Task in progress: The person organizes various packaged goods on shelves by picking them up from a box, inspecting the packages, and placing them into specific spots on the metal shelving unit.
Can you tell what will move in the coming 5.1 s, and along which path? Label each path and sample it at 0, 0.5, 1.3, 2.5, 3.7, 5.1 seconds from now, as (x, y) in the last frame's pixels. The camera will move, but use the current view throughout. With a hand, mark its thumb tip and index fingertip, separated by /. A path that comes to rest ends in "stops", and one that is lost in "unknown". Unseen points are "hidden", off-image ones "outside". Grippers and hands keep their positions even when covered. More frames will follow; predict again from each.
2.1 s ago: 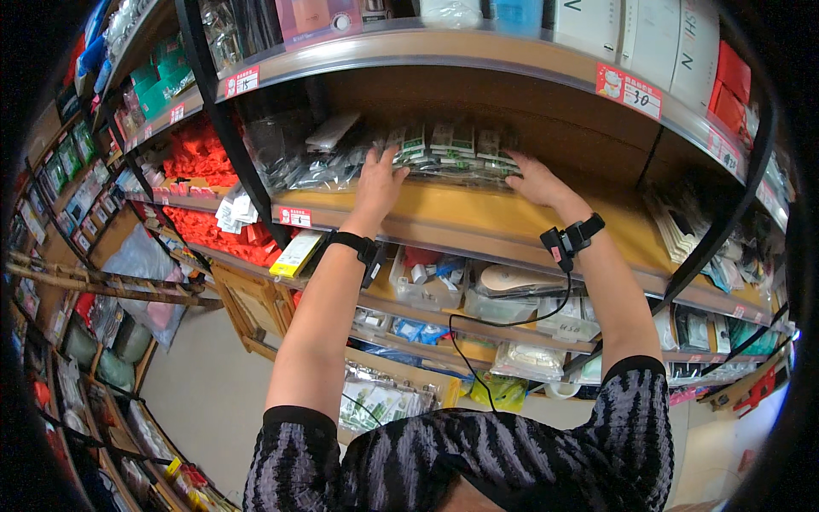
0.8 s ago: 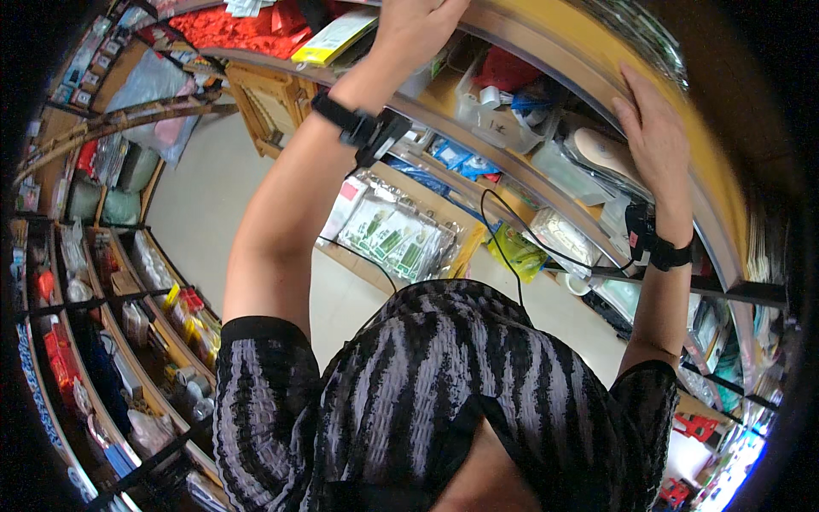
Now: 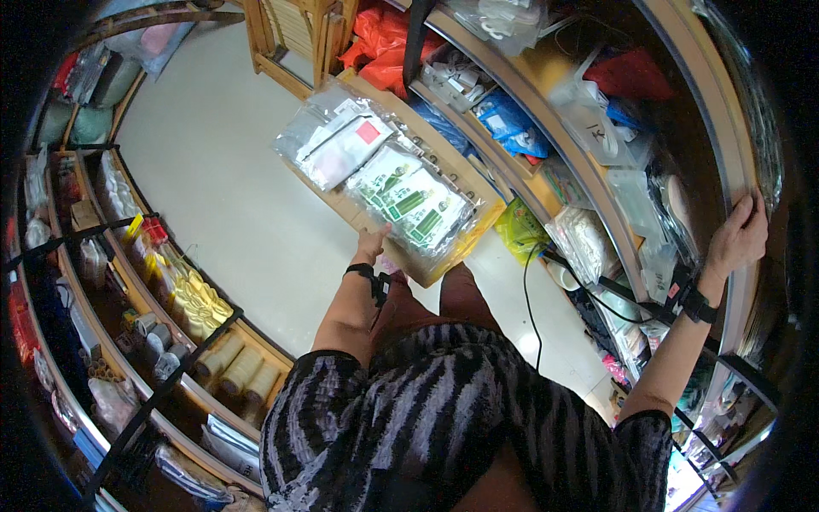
green and white bamboo-print sock pack: (409, 201) (407, 202) (425, 210) (752, 280) (759, 244) (770, 243)
left hand: (390, 225)/(365, 227) (395, 212)/(385, 222) (395, 223)/(395, 220) (665, 262)/(676, 203) (765, 214)/(754, 195) (744, 229)/(753, 201)
right hand: (747, 196)/(756, 189) (757, 206)/(766, 199) (738, 188)/(747, 186) (698, 352)/(712, 309) (760, 308)/(758, 285) (747, 288)/(765, 275)

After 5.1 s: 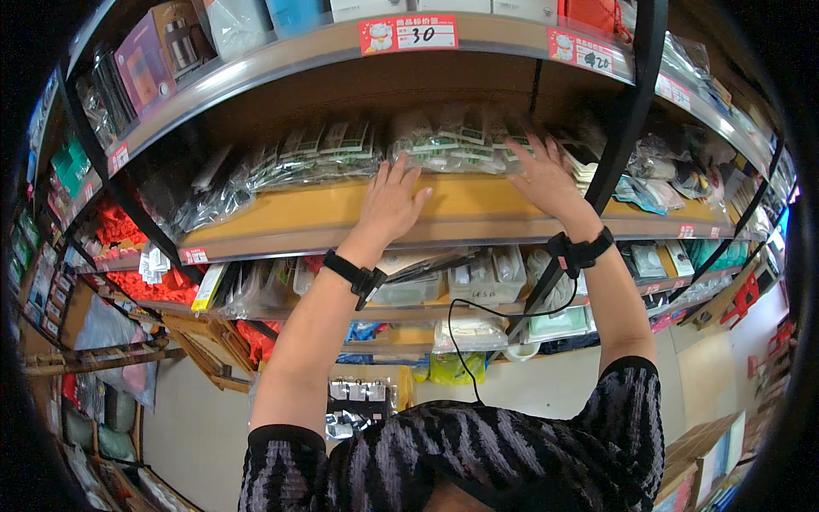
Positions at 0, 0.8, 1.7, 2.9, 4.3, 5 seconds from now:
green and white bamboo-print sock pack: (461, 143) (485, 130) stops
clear pack of gray socks: (262, 403) (262, 403) (262, 403) (262, 403) (274, 408) (232, 414)
frosted white zip pouches with red labels: (279, 406) (279, 406) (279, 406) (278, 411) (333, 422) (333, 422)
left hand: (427, 191)/(415, 166) (319, 354)/(319, 348) (363, 416)/(363, 428) (287, 433)/(287, 447) (287, 431)/(294, 448) (230, 458)/(230, 452)
right hand: (518, 179)/(511, 145) (503, 206)/(504, 182) (573, 154)/(581, 138) (577, 152)/(582, 131) (589, 143)/(594, 123) (549, 177)/(554, 167)

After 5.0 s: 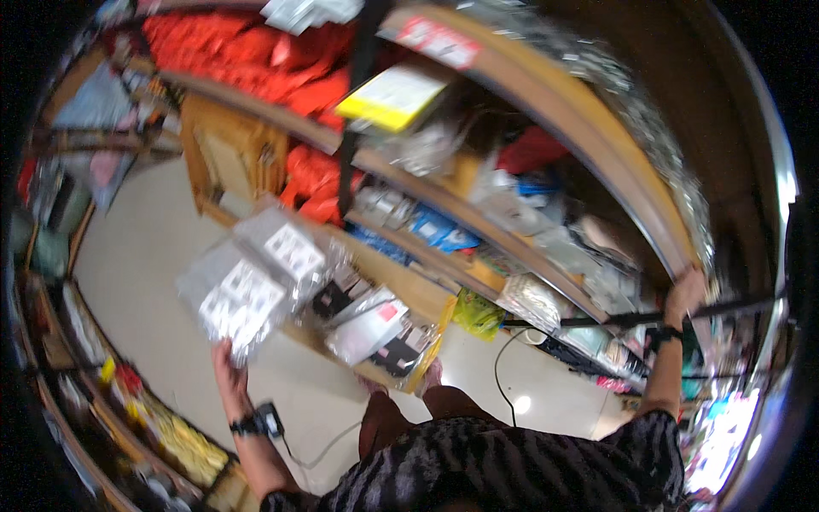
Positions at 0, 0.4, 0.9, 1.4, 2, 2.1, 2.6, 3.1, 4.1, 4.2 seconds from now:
green and white bamboo-print sock pack: (601, 90) (601, 90) (601, 90) (598, 74) (564, 52) (570, 51) (642, 65) (703, 188) stops
clear pack of gray socks: (256, 279) (302, 252) (573, 279) (445, 224) (350, 275) (347, 276) (329, 258) (393, 230) (498, 208) (499, 207)
left hand: (226, 341)/(225, 329) (204, 392)/(197, 338) (433, 397)/(411, 305) (309, 425)/(316, 349) (271, 445)/(264, 397) (272, 446)/(264, 398) (248, 422)/(244, 376) (267, 394)/(270, 336) (363, 363)/(320, 274) (365, 362)/(326, 273)
right hand: (691, 272)/(694, 267) (687, 275)/(696, 267) (659, 318)/(643, 256) (667, 156)/(685, 103) (613, 93)/(604, 62) (618, 79)/(609, 50) (709, 132)/(708, 85) (728, 221)/(736, 198) (695, 245)/(702, 236) (694, 245)/(700, 237)

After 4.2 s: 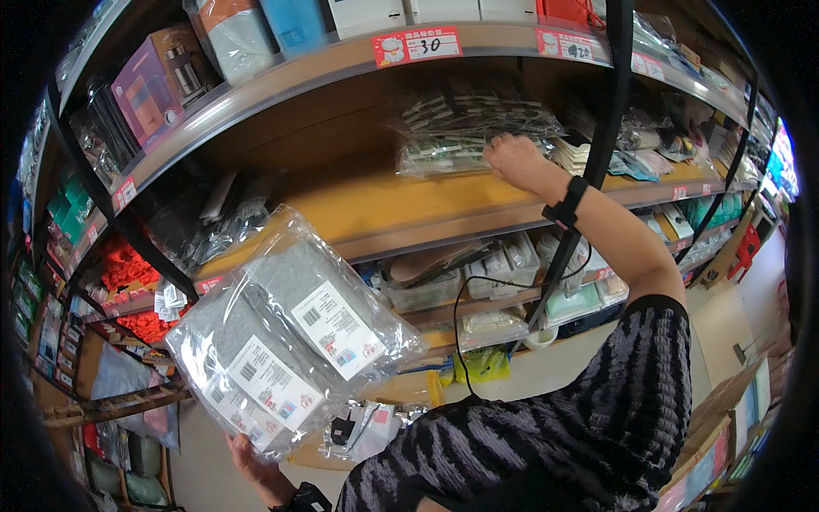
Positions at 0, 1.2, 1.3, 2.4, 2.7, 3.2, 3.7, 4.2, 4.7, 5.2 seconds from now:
green and white bamboo-print sock pack: (477, 118) (482, 129) (466, 136) stops
clear pack of gray socks: (288, 339) (296, 300) (301, 283) (318, 203) (318, 191) (316, 201) stops
frosted white zip pouches with red labels: (371, 430) (371, 430) (371, 430) (371, 430) (371, 430) (371, 430) (371, 430) (384, 433) (386, 434) (341, 437)
left hand: (240, 439)/(231, 415) (231, 390)/(230, 363) (233, 366)/(231, 340) (280, 211)/(260, 202) (297, 232)/(286, 221) (286, 237)/(277, 225) (329, 431)/(323, 430) (382, 451)/(371, 456) (381, 457)/(377, 457) (322, 457)/(317, 448)
right hand: (501, 167)/(498, 154) (477, 171)/(464, 130) (446, 219)/(427, 162) (378, 215)/(351, 201) (373, 206)/(354, 187) (364, 228)/(355, 196) (381, 236)/(367, 207) (392, 203)/(388, 176) (394, 200)/(392, 168) (376, 228)/(366, 204)

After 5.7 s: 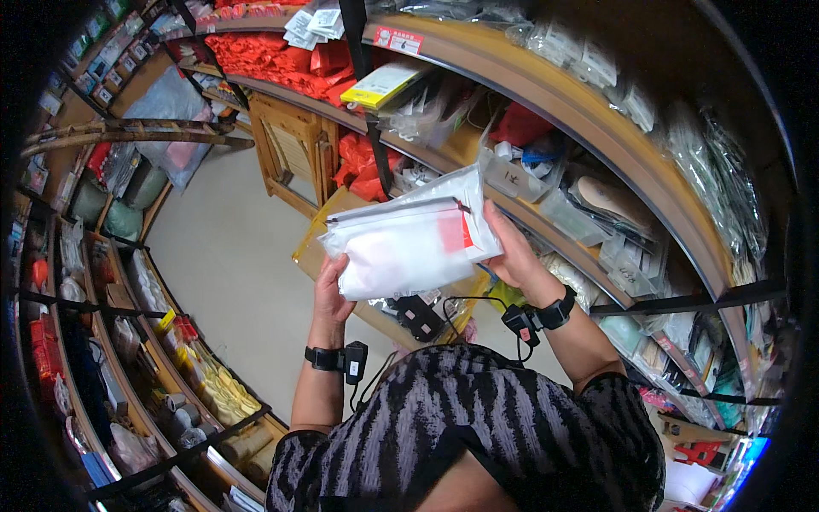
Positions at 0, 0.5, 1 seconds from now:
frosted white zip pouches with red labels: (407, 243) (422, 226) (433, 217)
left hand: (343, 257)/(345, 235) (352, 241)/(357, 218) (350, 242)/(364, 206)
right hand: (488, 206)/(459, 205) (509, 197)/(478, 192) (508, 229)/(497, 207)

